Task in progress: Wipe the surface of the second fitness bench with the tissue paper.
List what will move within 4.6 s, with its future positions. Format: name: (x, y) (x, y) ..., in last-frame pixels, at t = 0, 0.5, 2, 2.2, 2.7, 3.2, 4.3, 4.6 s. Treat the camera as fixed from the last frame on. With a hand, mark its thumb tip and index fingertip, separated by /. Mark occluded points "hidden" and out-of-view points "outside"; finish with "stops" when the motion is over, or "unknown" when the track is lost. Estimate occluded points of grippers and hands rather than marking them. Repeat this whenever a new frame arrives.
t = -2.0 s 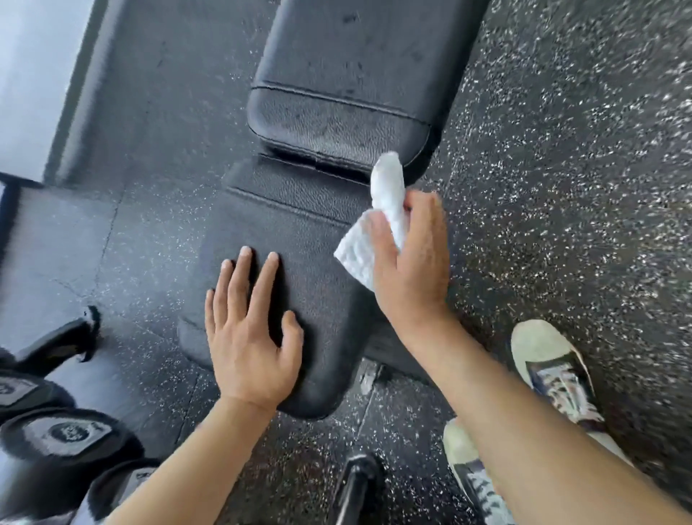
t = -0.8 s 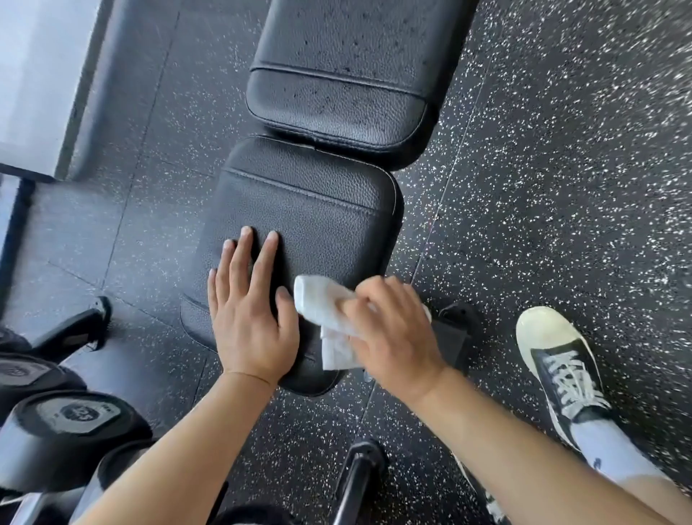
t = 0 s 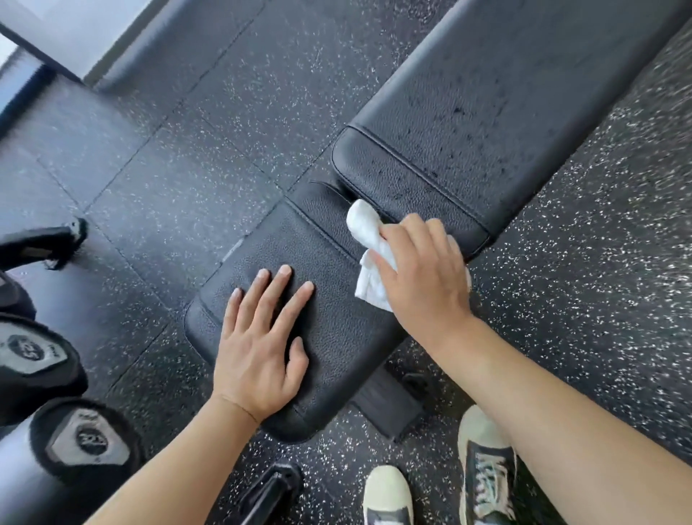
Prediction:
white tissue paper: (378, 255) (346, 259) (428, 227) (367, 170) (419, 223) (332, 124) (402, 167) (401, 195)
left hand: (298, 338)/(303, 282) (300, 340)/(303, 283) (334, 207)/(313, 181) stops
right hand: (375, 253)/(390, 239) (347, 255)/(355, 240) (427, 221)/(429, 209) (359, 166)/(372, 155) (418, 207)/(428, 215) (323, 119)/(331, 106) (404, 160)/(406, 155) (387, 188)/(402, 181)

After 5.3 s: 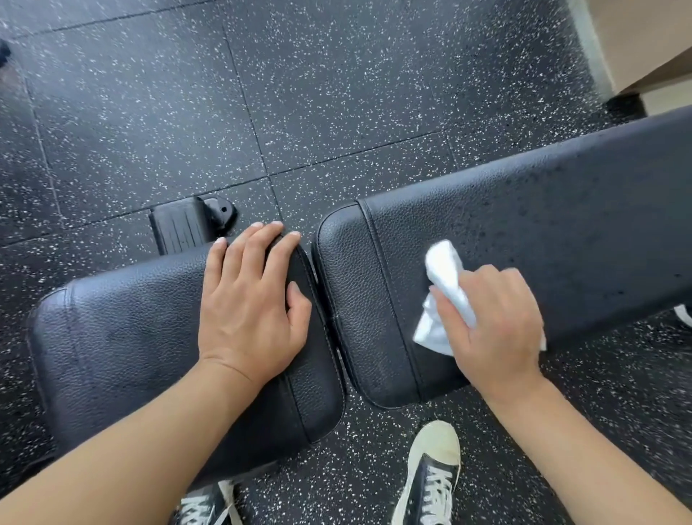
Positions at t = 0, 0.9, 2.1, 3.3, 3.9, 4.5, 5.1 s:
white tissue paper: (452, 301) (429, 240) (443, 296) (503, 261) (460, 322) (438, 338) (538, 340)
left hand: (291, 283)/(285, 236) (302, 294)/(313, 235) (359, 266)/(351, 212) (363, 264)/(348, 207) (365, 265)/(351, 208) (365, 266)/(350, 211) (464, 237)/(442, 195)
right hand: (444, 286)/(461, 290) (424, 230)/(439, 217) (447, 286)/(461, 282) (509, 241)/(506, 242) (473, 306)/(467, 301) (458, 321)/(445, 316) (558, 334)/(552, 329)

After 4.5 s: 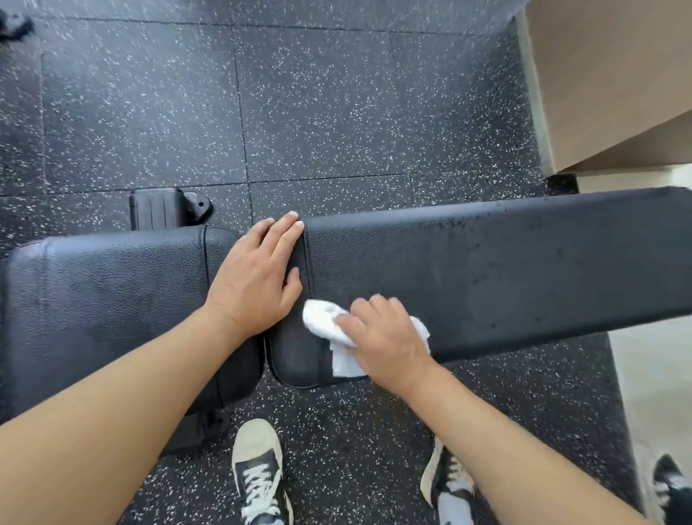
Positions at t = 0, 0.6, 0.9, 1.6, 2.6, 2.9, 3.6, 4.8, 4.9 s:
white tissue paper: (344, 337) (426, 353) (440, 260) (483, 240) (373, 212) (504, 229) (492, 278) (455, 299) (511, 314)
left hand: (294, 269)/(293, 225) (376, 261)/(367, 226) (373, 264)/(364, 228) (372, 264)/(362, 227) stops
right hand: (362, 326)/(352, 320) (443, 351)/(437, 346) (443, 259)/(449, 250) (482, 240)/(487, 234) (370, 211)/(379, 205) (507, 223)/(511, 227) (490, 271)/(494, 274) (458, 290)/(460, 288) (508, 307)/(513, 306)

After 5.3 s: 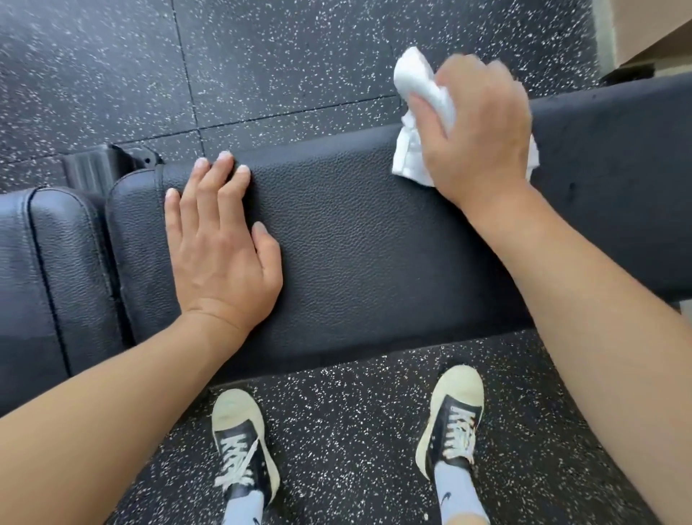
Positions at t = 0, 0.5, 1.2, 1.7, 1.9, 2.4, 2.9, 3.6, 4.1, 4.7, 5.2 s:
white tissue paper: (428, 117) (447, 295) (466, 308) (472, 234) (499, 290) (515, 251) (513, 81) (543, 108) (561, 138) (518, 267) (503, 187)
left hand: (257, 225)/(237, 172) (260, 228)/(258, 174) (401, 151)/(391, 116) (398, 156)/(388, 126) (399, 154)/(388, 122) (399, 156)/(388, 123) (401, 157)/(390, 124) (400, 156)/(389, 123) (398, 157)/(387, 123) (402, 155)/(390, 121) (405, 165)/(390, 118)
right hand: (423, 91)/(444, 97) (439, 287)/(452, 280) (460, 299)/(478, 299) (467, 218)/(486, 210) (494, 273)/(505, 278) (509, 232)/(528, 230) (511, 59)/(524, 61) (534, 91)/(557, 88) (545, 129)/(572, 123) (500, 255)/(523, 245) (501, 172)/(515, 181)

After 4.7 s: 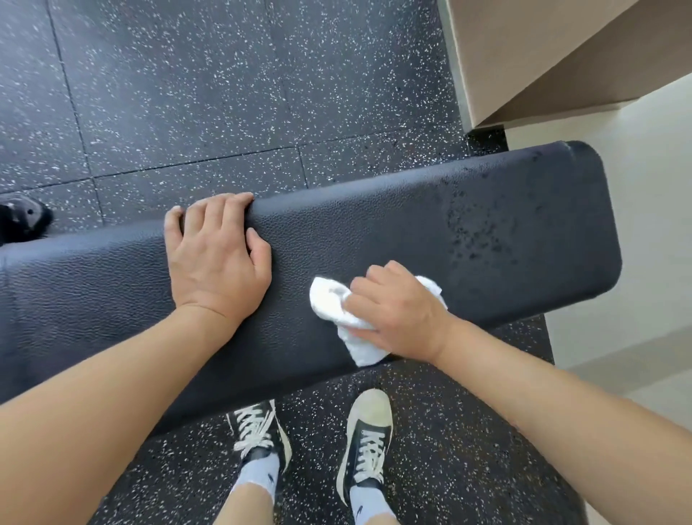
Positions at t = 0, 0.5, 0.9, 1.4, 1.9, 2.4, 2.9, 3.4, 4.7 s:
white tissue paper: (355, 318) (335, 255) (415, 212) (423, 320) (438, 282) (447, 159) (461, 200) (460, 308) (506, 282)
left hand: (249, 230)/(241, 198) (254, 237)/(242, 196) (363, 201)/(350, 177) (361, 186)/(348, 184) (361, 188)/(348, 183) (360, 189)/(348, 181) (359, 189)/(347, 183) (361, 187)/(348, 183) (447, 161)/(433, 188)
right hand: (342, 308)/(356, 300) (329, 244)/(346, 248) (413, 199)/(423, 197) (413, 302)/(429, 308) (432, 265)/(447, 270) (440, 140)/(455, 147) (450, 187)/(468, 187) (455, 298)/(469, 304) (507, 267)/(520, 281)

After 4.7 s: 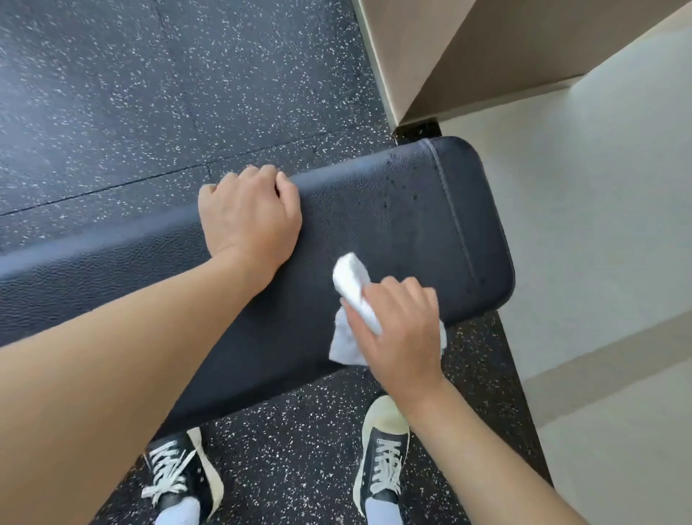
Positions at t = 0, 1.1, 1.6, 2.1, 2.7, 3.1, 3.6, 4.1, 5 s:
white tissue paper: (357, 310) (388, 152) (427, 258) (424, 234) (390, 154) (462, 244) (481, 263) (437, 127) (360, 154)
left hand: (274, 176)/(271, 206) (275, 177)/(276, 189) stops
right hand: (356, 292)/(374, 306) (385, 140)/(400, 150) (426, 235)/(439, 260) (423, 217)/(437, 229) (388, 133)/(396, 137) (456, 222)/(470, 238) (479, 242)/(490, 257) (433, 105)/(446, 122) (349, 141)/(361, 140)

